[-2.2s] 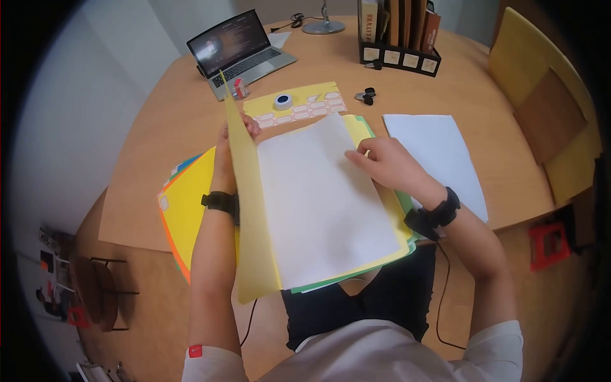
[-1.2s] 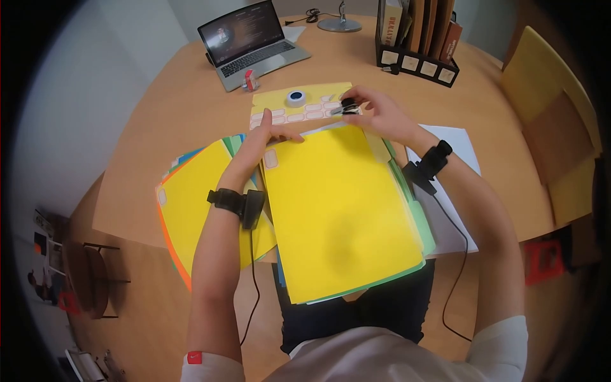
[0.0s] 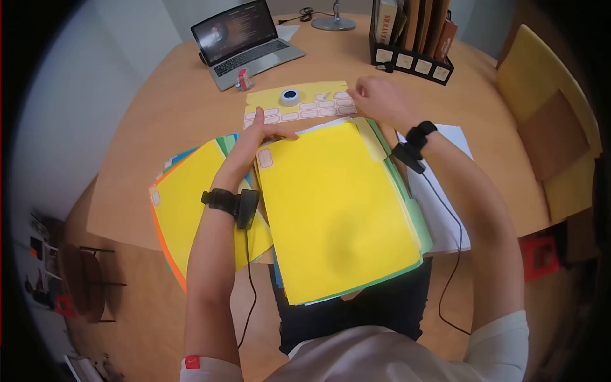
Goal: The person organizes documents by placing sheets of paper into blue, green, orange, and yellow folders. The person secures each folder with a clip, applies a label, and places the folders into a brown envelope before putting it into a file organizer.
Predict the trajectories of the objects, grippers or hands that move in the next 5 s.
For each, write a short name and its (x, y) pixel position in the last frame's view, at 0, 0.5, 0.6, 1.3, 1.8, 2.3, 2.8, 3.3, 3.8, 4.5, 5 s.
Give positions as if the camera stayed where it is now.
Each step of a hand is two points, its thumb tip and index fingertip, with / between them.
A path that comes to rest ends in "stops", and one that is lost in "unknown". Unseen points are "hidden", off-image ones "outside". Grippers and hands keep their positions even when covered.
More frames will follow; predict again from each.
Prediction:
yellow folder: (186, 205) (186, 205) (186, 205) (186, 205) (186, 205) (211, 218) (206, 202) (153, 177) (341, 198) (283, 222) (280, 224)
black binder clip: (371, 99) (389, 99) stops
left hand: (262, 109)/(293, 138) (256, 108)/(291, 137) (256, 108)/(292, 137) (252, 107)/(288, 134) (269, 114)/(285, 128) (196, 175)/(186, 156) (174, 165)/(164, 159) (88, 149)/(91, 147) (233, 106)/(237, 99) (220, 109)/(233, 102) (224, 115)/(233, 108)
right hand: (352, 94)/(362, 93) (331, 104)/(336, 103) (327, 94)/(331, 94) (278, 144)/(284, 145) (439, 120)/(437, 137) (436, 121)/(433, 138) (436, 122)/(433, 139) (435, 123)/(432, 140) (432, 122)/(429, 138) (440, 126)/(442, 137) (470, 173)/(479, 175)

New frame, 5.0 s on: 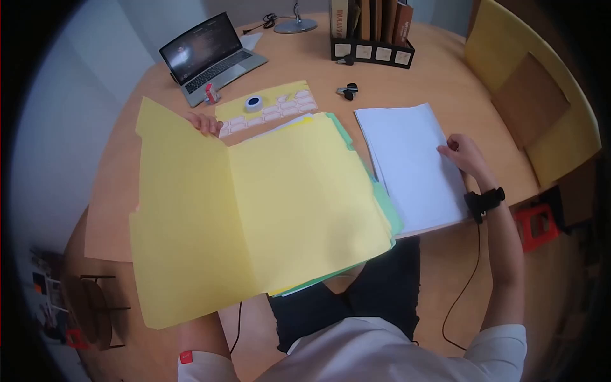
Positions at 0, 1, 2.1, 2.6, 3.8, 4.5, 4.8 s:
yellow folder: (243, 220) (235, 218) (222, 214) (305, 195) (309, 202) stops
white paper sheet: (412, 167) (345, 160) (301, 203) hidden hidden hidden hidden
black binder clip: (348, 91) (348, 91) (348, 91) (348, 91) (290, 104) (349, 91) (349, 91)
left hand: (189, 129)/(197, 122) (200, 130)/(201, 120) (228, 134)/(222, 120) (249, 138)/(249, 138) (235, 122)/(254, 130) (232, 119)/(257, 134) (224, 116)/(257, 133)
right hand: (441, 149)/(451, 151) (373, 130)/(377, 132) (343, 155)/(363, 160) (352, 99)/(359, 78) (293, 116)/(291, 100) (288, 102)/(300, 100) (279, 114)/(294, 107)

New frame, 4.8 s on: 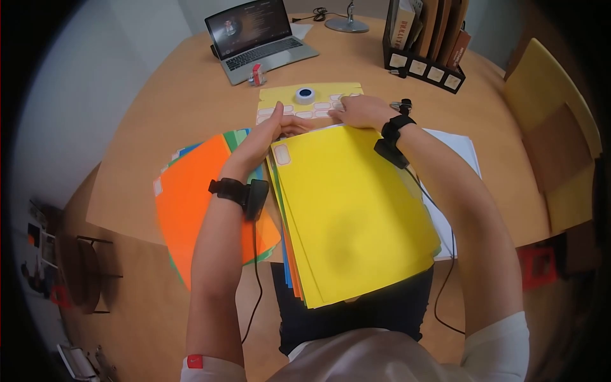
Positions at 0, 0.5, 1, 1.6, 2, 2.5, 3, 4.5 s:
orange folder: (191, 205) (191, 205) (191, 205) (191, 205) (191, 205) (219, 222) (213, 206) (403, 195)
left hand: (281, 102)/(310, 128) (275, 100)/(309, 125) (277, 103)/(305, 124) (308, 149)/(313, 132) (305, 149)/(316, 134) (210, 150)/(202, 139) (181, 175)/(170, 167) (286, 119)/(293, 95)
right hand: (333, 113)/(346, 109) (329, 92)/(336, 93) (279, 155)/(288, 149) (456, 124)/(456, 141) (463, 133)/(460, 147) (462, 132)/(458, 149) stops

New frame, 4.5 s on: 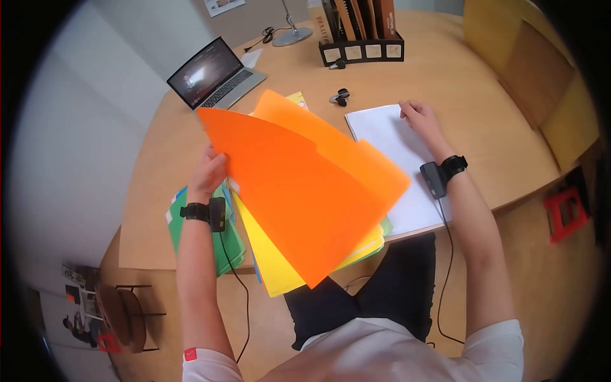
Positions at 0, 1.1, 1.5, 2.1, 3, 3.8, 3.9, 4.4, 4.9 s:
orange folder: (301, 186) (253, 228) (254, 225) (253, 226) (242, 227) (232, 224) (243, 222) (305, 200) (306, 203)
white paper sheet: (401, 158) (404, 163) (408, 160) (372, 107) (310, 203) (309, 204) (309, 203) hidden hidden
left hand: (223, 154)/(227, 133) (209, 155)/(210, 164) (210, 159)/(212, 163) (208, 158)/(212, 161) (211, 155)/(215, 160) (230, 152)/(230, 149) (234, 155)/(235, 147) (237, 155)/(243, 157) (235, 151)/(247, 160)
right hand: (401, 103)/(404, 118) (421, 117)/(439, 125) (433, 135)/(444, 134) (420, 66)/(417, 72) (323, 157)/(335, 158) (334, 154)/(347, 160) (333, 154)/(347, 160) (339, 157)/(351, 159) (345, 105)/(353, 101)

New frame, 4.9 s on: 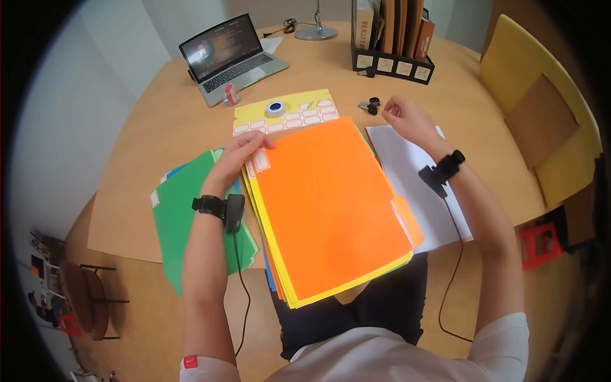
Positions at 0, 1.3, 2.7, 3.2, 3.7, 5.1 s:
left hand: (261, 135)/(270, 148) (256, 130)/(269, 146) (252, 124)/(272, 142) (250, 124)/(272, 143) (248, 123)/(272, 142) (245, 130)/(246, 124)
right hand: (385, 115)/(390, 113) (358, 106)/(363, 92) (368, 107)/(381, 101) (304, 121)/(317, 118) (298, 93)/(306, 99) (422, 118)/(419, 133)

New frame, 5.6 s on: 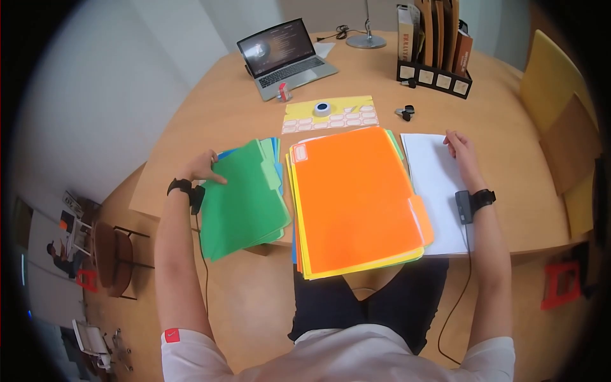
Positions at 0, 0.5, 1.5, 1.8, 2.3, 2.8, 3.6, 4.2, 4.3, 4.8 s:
green folder: (243, 201) (246, 197) (235, 190) (210, 184) (232, 175) (336, 193) (316, 202) (311, 203) (308, 202) (291, 201)
white paper sheet: (439, 194) (439, 194) (439, 194) (439, 194) (439, 194) (439, 194) (452, 194) (476, 153) (489, 132) (382, 187)
left hand: (222, 183)/(214, 160) (221, 171)/(210, 163) (190, 161)/(186, 163) (156, 158)/(160, 159) (241, 128)/(248, 128) (304, 108)/(310, 111) (272, 120)/(281, 119) (274, 119)/(285, 119) stops
right hand: (448, 130)/(446, 145) (449, 131)/(447, 145) (448, 133)/(446, 147) (446, 133)/(444, 147) (446, 134)/(443, 147) (445, 134)/(443, 146) (470, 173)/(484, 178) (507, 135)/(510, 142) (529, 118)/(525, 124) (405, 145)/(408, 150)

